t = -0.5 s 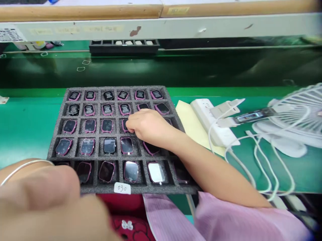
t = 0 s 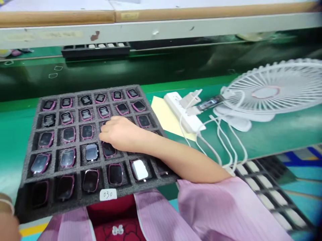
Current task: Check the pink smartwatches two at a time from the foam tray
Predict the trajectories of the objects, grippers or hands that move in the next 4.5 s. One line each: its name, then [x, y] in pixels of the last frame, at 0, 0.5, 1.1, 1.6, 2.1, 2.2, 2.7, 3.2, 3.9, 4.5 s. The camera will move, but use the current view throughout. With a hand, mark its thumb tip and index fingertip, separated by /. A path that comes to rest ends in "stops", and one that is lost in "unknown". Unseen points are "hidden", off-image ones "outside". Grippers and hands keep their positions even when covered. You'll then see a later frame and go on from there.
pink smartwatch: [122, 108] [122, 108] [103, 106] [80, 102] [84, 116] [86, 118] [83, 119] stops
pink smartwatch: [139, 106] [139, 106] [126, 104] [112, 103] [95, 118] stops
right hand: [107, 136]/[107, 142] [103, 129]/[102, 129] [136, 106]/[138, 102] [107, 99]/[105, 97] [91, 124]/[87, 112] [91, 125]/[88, 113] [92, 125]/[86, 113] [94, 125]/[87, 112] stops

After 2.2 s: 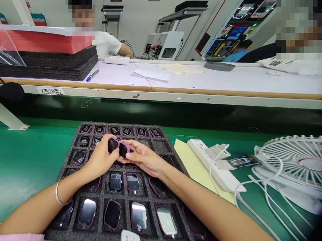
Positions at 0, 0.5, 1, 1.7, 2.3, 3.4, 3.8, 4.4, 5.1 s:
pink smartwatch: [124, 150] [123, 150] [124, 150] [124, 150] [124, 151] [124, 151] [125, 151] [129, 145] [128, 147]
left hand: [117, 149]/[115, 139] [116, 149]/[114, 139] [117, 149]/[115, 140] [118, 149]/[116, 141] [119, 149]/[116, 140] [119, 150]/[117, 141] [119, 151]/[117, 141] [118, 141]/[117, 136] [121, 149]/[118, 139]
right hand: [125, 155]/[120, 143] [127, 155]/[119, 143] [129, 155]/[120, 143] [130, 156]/[120, 143] [131, 156]/[121, 144] [131, 156]/[121, 145] [131, 156]/[121, 145] [131, 144]/[127, 138] [129, 151]/[126, 141]

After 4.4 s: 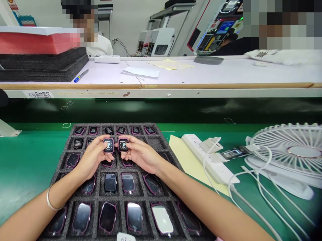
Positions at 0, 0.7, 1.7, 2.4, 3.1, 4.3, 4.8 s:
pink smartwatch: [109, 145] [109, 146] [111, 147] [112, 149] [112, 149] [112, 146] [109, 158]
pink smartwatch: [123, 145] [122, 147] [123, 147] [124, 148] [124, 148] [123, 144] [127, 162]
left hand: [110, 141]/[110, 136] [113, 150]/[110, 140] [114, 153]/[111, 141] [112, 149]/[113, 142] [112, 150]/[113, 143] [121, 162]/[120, 138] unknown
right hand: [124, 144]/[119, 138] [121, 151]/[119, 141] [121, 155]/[119, 141] [121, 149]/[120, 142] [121, 150]/[120, 143] [122, 152]/[119, 138] [130, 179]/[120, 153]

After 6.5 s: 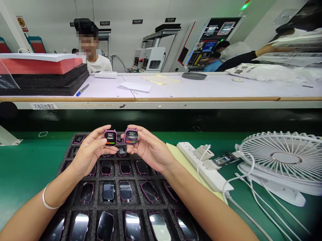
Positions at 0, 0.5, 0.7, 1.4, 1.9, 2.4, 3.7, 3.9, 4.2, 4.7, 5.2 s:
pink smartwatch: [110, 137] [112, 138] [112, 139] [112, 139] [112, 139] [111, 141] [115, 143] [114, 143] [114, 116] [111, 81] [117, 74]
pink smartwatch: [131, 137] [129, 137] [129, 138] [128, 138] [128, 138] [127, 140] [130, 141] [129, 140] [130, 115] [129, 78] [139, 71]
left hand: [109, 138]/[110, 126] [115, 145]/[113, 128] [116, 146]/[113, 128] [117, 147]/[114, 128] [117, 148]/[114, 129] [119, 147]/[113, 131] [114, 146]/[116, 134] [113, 144]/[116, 133] [114, 122]/[115, 105] [118, 91]/[113, 63] [126, 87]/[119, 55]
right hand: [136, 133]/[128, 127] [130, 146]/[126, 128] [130, 146]/[126, 129] [128, 147]/[125, 129] [128, 147]/[125, 129] [127, 148]/[123, 130] [126, 148]/[125, 132] [129, 139]/[125, 132] [134, 107]/[127, 106] [130, 92]/[128, 65] [139, 84]/[137, 55]

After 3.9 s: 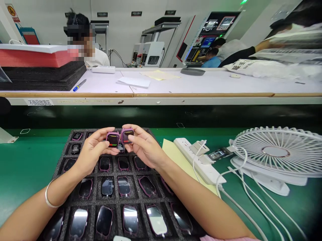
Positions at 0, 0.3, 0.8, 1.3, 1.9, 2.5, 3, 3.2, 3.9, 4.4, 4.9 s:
pink smartwatch: [113, 139] [112, 112] [109, 75] [115, 67] [113, 134] [113, 142] [113, 143] [111, 143] [111, 144] [110, 146] [136, 142]
pink smartwatch: [128, 136] [129, 111] [128, 72] [139, 63] [127, 133] [126, 140] [124, 143] [123, 144] [124, 143] [125, 143] [150, 139]
left hand: [112, 141]/[114, 129] [113, 118]/[114, 100] [117, 85]/[111, 56] [125, 81]/[118, 47] [119, 140]/[114, 123] [118, 146]/[115, 133] [116, 148]/[113, 135] [113, 147]/[111, 136] [110, 143]/[111, 136] [116, 146]/[113, 137] [137, 150]/[137, 139]
right hand: [128, 135]/[124, 128] [132, 102]/[126, 101] [129, 86]/[127, 58] [139, 78]/[136, 47] [128, 141]/[124, 123] [125, 145]/[122, 133] [124, 150]/[121, 136] [124, 149]/[121, 137] [125, 150]/[121, 136] [124, 145]/[123, 136] [149, 147]/[145, 134]

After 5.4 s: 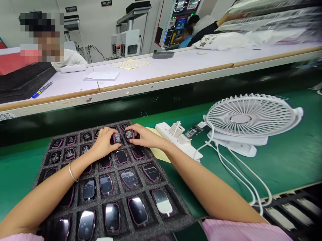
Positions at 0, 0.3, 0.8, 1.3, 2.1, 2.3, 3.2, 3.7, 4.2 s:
pink smartwatch: [117, 138] [108, 136] [77, 145] [78, 148] [85, 153] [85, 152] [85, 152] stops
pink smartwatch: [129, 135] [123, 134] [91, 144] [91, 146] [98, 147] stops
left hand: [120, 144]/[119, 135] [113, 143]/[109, 129] [79, 147]/[80, 134] [80, 150]/[80, 138] [83, 148]/[86, 144] [84, 152]/[86, 145] [86, 154]/[86, 146] stops
right hand: [130, 141]/[124, 131] [123, 145]/[117, 127] [91, 148]/[87, 138] [90, 152]/[88, 139] [95, 144]/[95, 141] [96, 149]/[94, 141] [97, 152]/[93, 142] [94, 147]/[92, 144] [95, 149]/[93, 142]

